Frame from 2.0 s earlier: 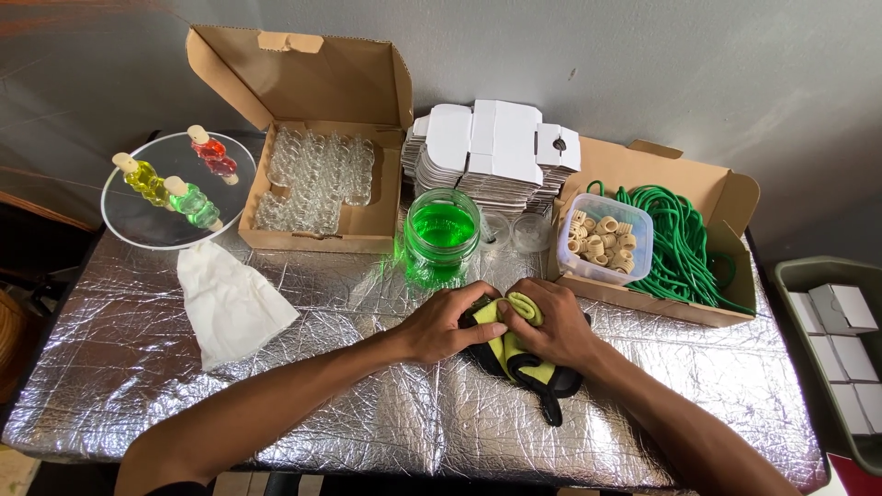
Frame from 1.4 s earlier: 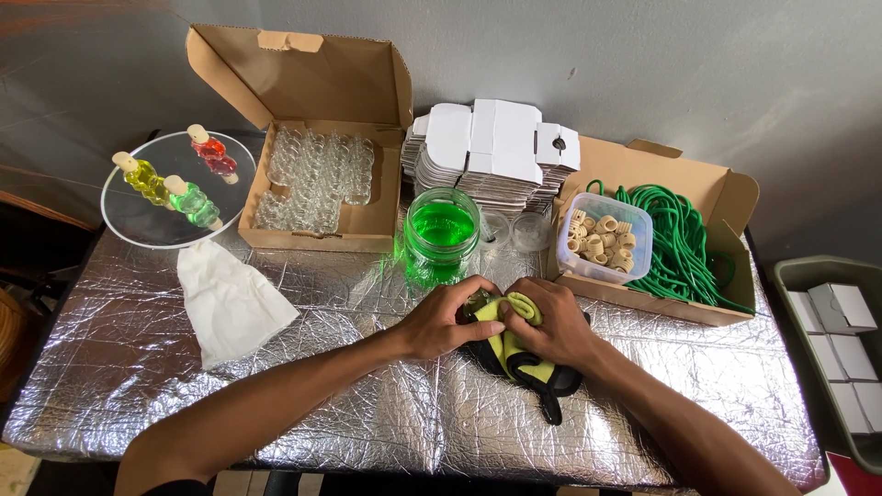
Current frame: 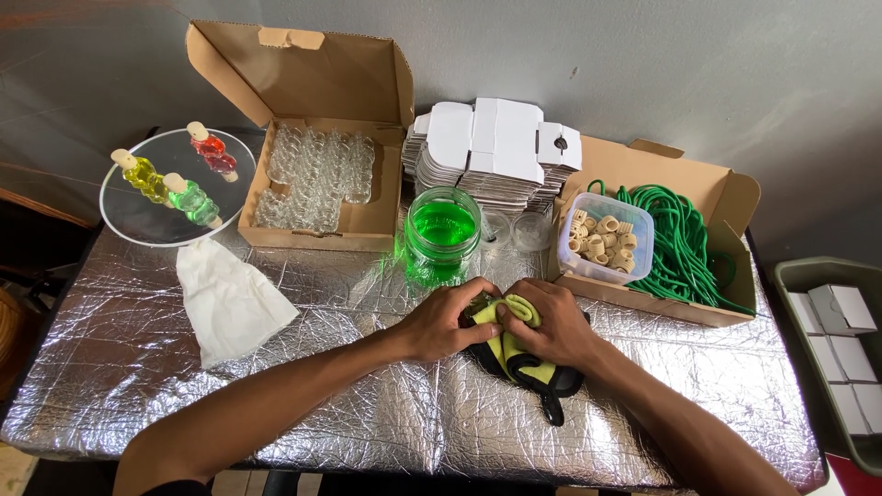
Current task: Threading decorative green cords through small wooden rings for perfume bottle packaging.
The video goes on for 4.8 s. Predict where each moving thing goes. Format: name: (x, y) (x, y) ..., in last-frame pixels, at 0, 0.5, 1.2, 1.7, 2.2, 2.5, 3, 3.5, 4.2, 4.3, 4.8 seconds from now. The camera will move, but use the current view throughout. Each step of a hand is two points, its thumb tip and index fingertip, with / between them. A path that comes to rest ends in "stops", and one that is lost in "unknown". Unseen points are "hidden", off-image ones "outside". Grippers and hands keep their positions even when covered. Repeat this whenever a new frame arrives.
left hand: (494, 334)/(501, 309) (495, 336)/(500, 312) (494, 337)/(498, 312) (495, 335)/(500, 311) (494, 320)/(501, 311) (495, 313)/(500, 304) (491, 308)/(484, 333) (493, 302)/(499, 307) (478, 295)/(488, 297) (476, 286)/(490, 291) (491, 304)/(493, 302)

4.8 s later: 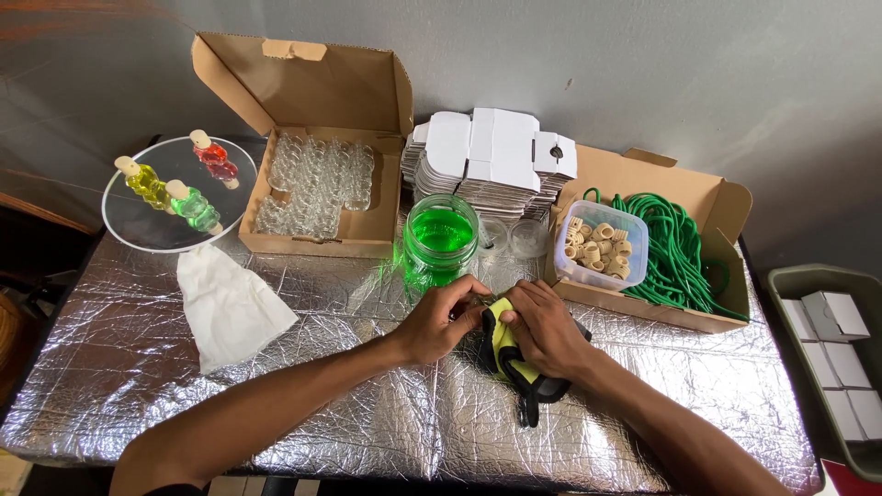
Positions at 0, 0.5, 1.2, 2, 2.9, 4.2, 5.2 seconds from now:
left hand: (489, 311)/(492, 308) (494, 321)/(493, 312) (479, 286)/(491, 306) (486, 300)/(497, 299) stops

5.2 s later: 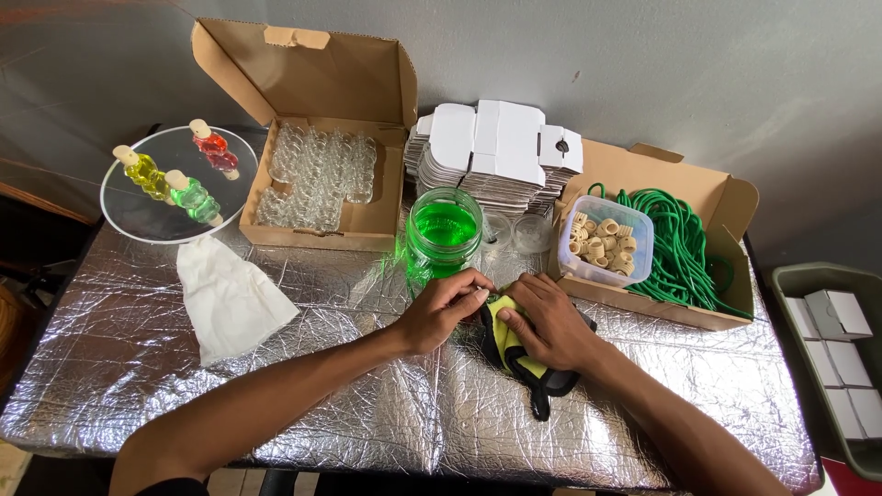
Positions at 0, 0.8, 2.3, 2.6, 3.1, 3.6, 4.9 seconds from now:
left hand: (482, 292)/(494, 298) (487, 294)/(497, 299) (485, 300)/(495, 283) (490, 318)/(504, 288) (487, 331)/(501, 301) (486, 319)/(496, 299) (484, 286)/(499, 296)

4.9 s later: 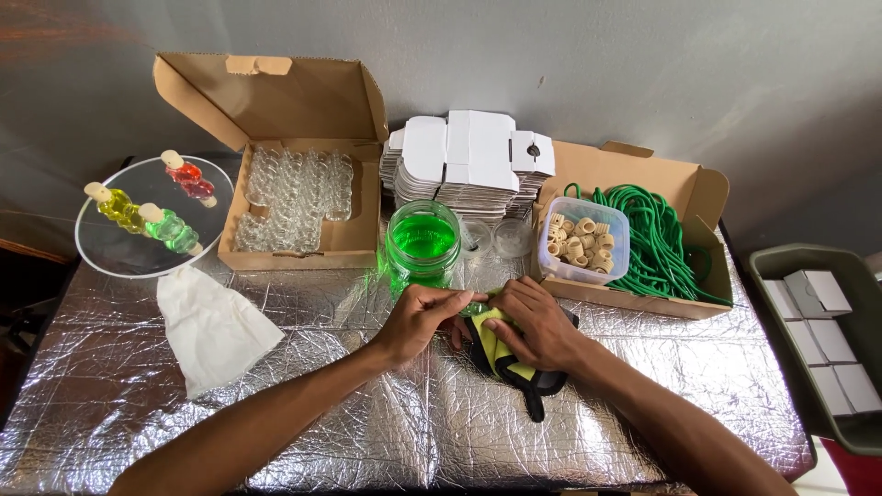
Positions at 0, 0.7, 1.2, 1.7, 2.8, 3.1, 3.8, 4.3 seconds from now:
left hand: (465, 296)/(482, 304) (462, 296)/(480, 301) (463, 294)/(455, 334) (466, 299)/(465, 329) (471, 319)/(484, 307) (468, 318)/(474, 309) (476, 306)/(488, 306) (479, 326)/(487, 305)
right hand: (490, 321)/(487, 313) (486, 318)/(498, 338) (490, 328)/(490, 335) (491, 315)/(500, 331) (489, 314)/(502, 329) (489, 318)/(504, 334) (491, 324)/(502, 338) (489, 317)/(496, 331)

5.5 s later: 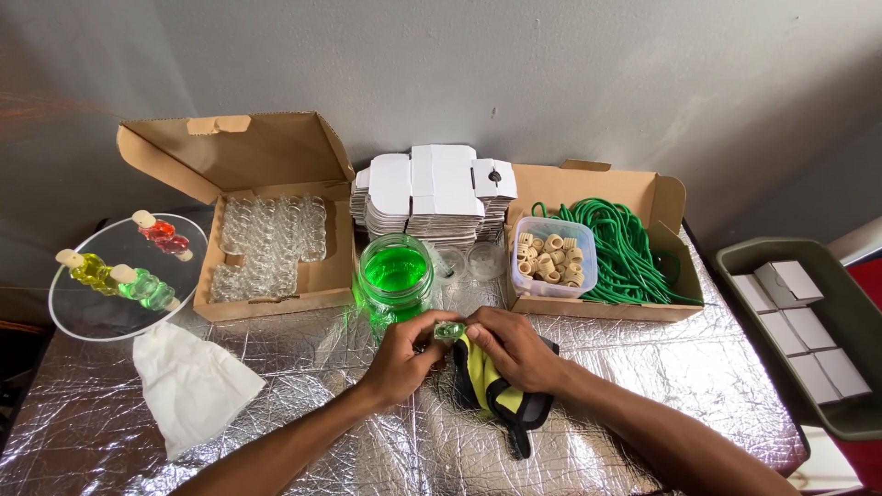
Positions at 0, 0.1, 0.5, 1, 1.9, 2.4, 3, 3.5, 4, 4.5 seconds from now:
left hand: (451, 342)/(463, 322) (449, 354)/(459, 319) (451, 333)/(456, 331) (454, 341)/(452, 330) (452, 341)/(454, 345) (451, 340)/(452, 345) (462, 354)/(455, 339) (441, 317)/(458, 328) (462, 361)/(453, 325) (452, 343)/(454, 317)
right hand: (472, 332)/(473, 345) (472, 331)/(465, 332) (468, 337)/(466, 336) (473, 337)/(465, 318) (482, 322)/(464, 331) (463, 338)/(464, 324) (462, 333)/(476, 345) (465, 328)/(474, 342) (464, 324)/(474, 342) (470, 312)/(473, 332)

